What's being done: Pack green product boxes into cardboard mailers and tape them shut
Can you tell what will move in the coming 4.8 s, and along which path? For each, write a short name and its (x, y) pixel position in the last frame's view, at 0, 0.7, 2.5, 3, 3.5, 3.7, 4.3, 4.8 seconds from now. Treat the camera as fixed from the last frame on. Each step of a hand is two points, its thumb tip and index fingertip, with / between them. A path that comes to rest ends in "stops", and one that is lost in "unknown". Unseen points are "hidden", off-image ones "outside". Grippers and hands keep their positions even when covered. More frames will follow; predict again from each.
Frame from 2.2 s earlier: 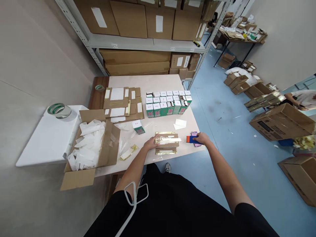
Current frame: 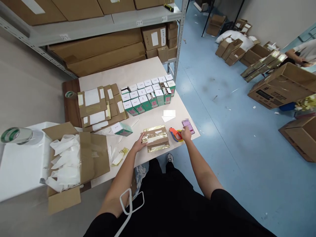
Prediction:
small cardboard mailer box: (157, 138) (153, 140) (146, 135) (146, 137) (148, 138) (147, 139) (114, 169) (103, 189)
left hand: (149, 144)/(144, 132) (148, 137)/(140, 133) (137, 139)/(134, 138) (146, 141)/(150, 137) (150, 147)/(147, 146) (148, 148)/(147, 149) (131, 171)/(129, 172) (121, 189)/(119, 188)
right hand: (183, 130)/(183, 128) (164, 134)/(167, 134) unknown

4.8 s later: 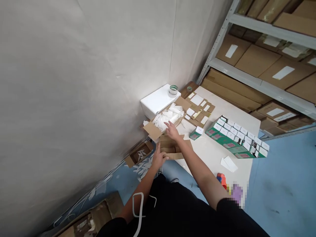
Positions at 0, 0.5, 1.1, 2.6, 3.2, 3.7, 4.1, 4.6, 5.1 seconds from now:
small cardboard mailer box: (171, 147) (167, 149) (176, 148) (218, 155) (209, 152) stops
green product box with white top: (197, 134) (197, 134) (197, 134) (197, 134) (197, 134) (196, 131) (191, 130) (189, 129) (200, 136)
crumpled white packing paper: hidden hidden (168, 115) (205, 149) (205, 154) (208, 158) stops
left hand: (167, 158)/(167, 156) (164, 160)/(164, 158) (171, 159)/(171, 157) (206, 159)/(205, 158) (201, 153)/(201, 153) (197, 136)/(199, 132) (194, 128)/(192, 124) (189, 126)/(186, 122) (195, 127)/(194, 123)
right hand: (167, 129)/(164, 123) (161, 130)/(161, 125) (174, 125)/(171, 115) (215, 158)/(212, 157) (212, 152)/(215, 148) (206, 135)/(206, 133) (195, 130)/(196, 127) (189, 130)/(189, 128) (211, 138)/(214, 137)

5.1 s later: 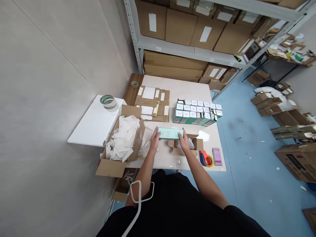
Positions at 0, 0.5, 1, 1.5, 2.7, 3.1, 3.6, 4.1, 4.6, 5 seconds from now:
small cardboard mailer box: (187, 145) (187, 145) (187, 145) (191, 148) (156, 156) (153, 156) (152, 158) (153, 158) (161, 154) (176, 151)
green product box with white top: (170, 134) (184, 141) (184, 143) (188, 147) (158, 155) (156, 154) (154, 156) (153, 157) (161, 153) (176, 150)
white packing paper strip: hidden hidden hidden hidden hidden hidden hidden (124, 151) (146, 137) (182, 139)
left hand: (159, 132)/(157, 127) (180, 139)/(174, 132) (180, 155)/(177, 145) (186, 156)/(184, 157) (157, 169)/(156, 171) (154, 169)/(153, 171) (153, 169)/(153, 171) (154, 171)/(153, 172) (161, 167)/(160, 169) (176, 162)/(174, 163)
right hand: (179, 133)/(182, 128) (198, 140)/(201, 136) (201, 146)/(200, 139) (206, 151)/(205, 142) (145, 146)/(138, 148) (135, 142)/(128, 141) (127, 160)/(124, 153) (126, 149)/(126, 151) (153, 140)/(151, 135) (189, 142)/(186, 141)

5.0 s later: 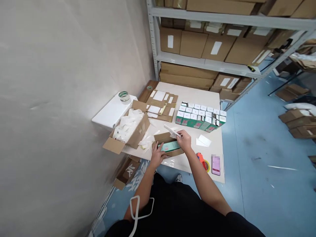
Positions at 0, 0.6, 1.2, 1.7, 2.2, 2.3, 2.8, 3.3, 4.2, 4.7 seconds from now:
small cardboard mailer box: (169, 145) (180, 141) (178, 143) (177, 145) (179, 145) (179, 144) (177, 144) stops
green product box with white top: (170, 146) (179, 145) (176, 143) (176, 144) (179, 145) (179, 145) (177, 145) (176, 145) hidden hidden
white packing paper strip: (172, 132) (184, 143) (180, 143) (179, 143) (180, 143) (180, 143) (179, 143) (178, 143) hidden hidden
left hand: (166, 155)/(165, 156) (176, 152)/(175, 152) (172, 150)/(173, 149) (166, 146)/(164, 135) (166, 154)/(170, 142) (165, 154)/(170, 142) (165, 153)/(170, 143) (167, 152)/(169, 144) (169, 144)/(173, 138) (170, 148)/(171, 138)
right hand: (178, 136)/(175, 134) (187, 147)/(187, 140) (185, 146)/(188, 140) (178, 148)/(180, 144) (190, 152)/(193, 148) (189, 152)/(192, 148) (182, 158)/(184, 149) (181, 156)/(183, 146) (186, 149)/(190, 143) (193, 153)/(197, 147)

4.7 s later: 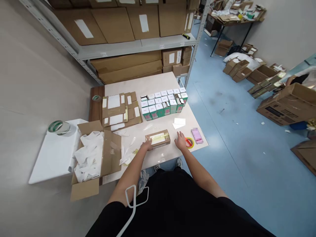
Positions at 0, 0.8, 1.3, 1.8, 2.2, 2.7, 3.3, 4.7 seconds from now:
small cardboard mailer box: (158, 139) (158, 139) (157, 140) (156, 141) (153, 144) stops
orange and blue tape dispenser: (188, 142) (186, 141) (175, 133) (159, 138) (158, 139) (158, 140) (157, 139) (159, 138)
right hand: (176, 139)/(177, 132) (181, 146)/(184, 142) (173, 139)/(173, 135) (160, 144)/(158, 139) (160, 144)/(157, 139) (159, 143)/(157, 139) (156, 143)/(158, 138) (158, 139)/(162, 137)

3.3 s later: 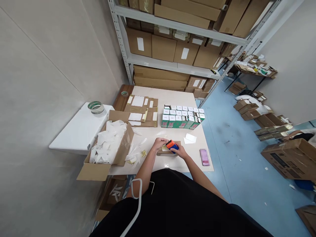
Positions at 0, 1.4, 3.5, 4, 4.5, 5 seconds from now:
orange and blue tape dispenser: (172, 145) (174, 145) (173, 146) (171, 146) (178, 146) (190, 146)
left hand: (169, 141)/(168, 141) (161, 138)/(159, 139) (161, 144)/(159, 143) stops
right hand: (171, 149)/(172, 145) (173, 145)/(176, 145) (173, 147)/(177, 147) (169, 147)/(175, 145) (177, 147)/(182, 145) (190, 147)/(195, 146)

